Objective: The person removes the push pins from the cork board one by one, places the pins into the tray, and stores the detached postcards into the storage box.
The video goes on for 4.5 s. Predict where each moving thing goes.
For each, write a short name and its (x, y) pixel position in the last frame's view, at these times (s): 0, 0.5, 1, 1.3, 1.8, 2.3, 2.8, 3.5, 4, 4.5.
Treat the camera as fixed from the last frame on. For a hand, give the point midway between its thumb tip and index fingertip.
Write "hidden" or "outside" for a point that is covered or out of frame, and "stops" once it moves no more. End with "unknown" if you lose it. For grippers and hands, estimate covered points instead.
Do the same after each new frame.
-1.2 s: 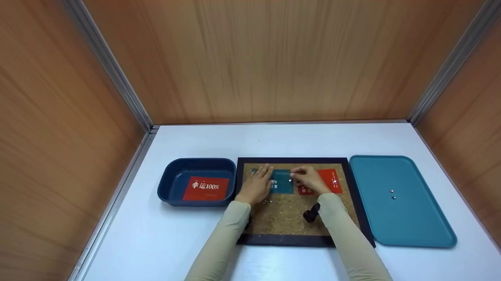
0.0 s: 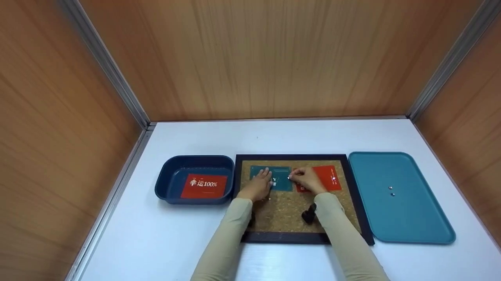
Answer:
silver push pin: (289, 178) (289, 178) (289, 178) (289, 178) (288, 178) (289, 178) (290, 178) (291, 178) (293, 177) (301, 174)
right hand: (286, 177) (286, 178) (286, 178) (286, 178) (286, 179) (287, 179) (287, 178) (287, 179) (289, 177) (298, 175)

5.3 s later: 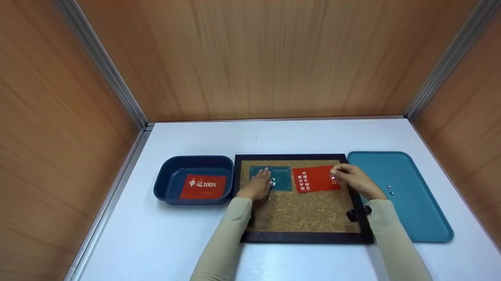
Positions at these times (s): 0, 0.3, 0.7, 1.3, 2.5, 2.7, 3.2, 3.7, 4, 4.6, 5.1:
silver push pin: (331, 172) (342, 174) (357, 177) (371, 180) (393, 188) (392, 189) (393, 191) (393, 193) (393, 194) stops
right hand: (327, 173) (340, 174) (354, 177) (370, 181) (390, 189) (390, 191) (393, 192) (394, 194) (394, 195) (394, 195) (394, 188)

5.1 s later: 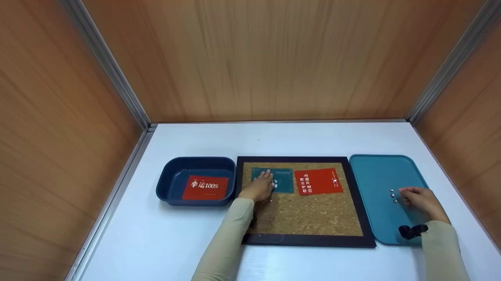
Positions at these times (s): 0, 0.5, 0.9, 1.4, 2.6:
right hand: (396, 192) (385, 181) (374, 177) (359, 171) unknown

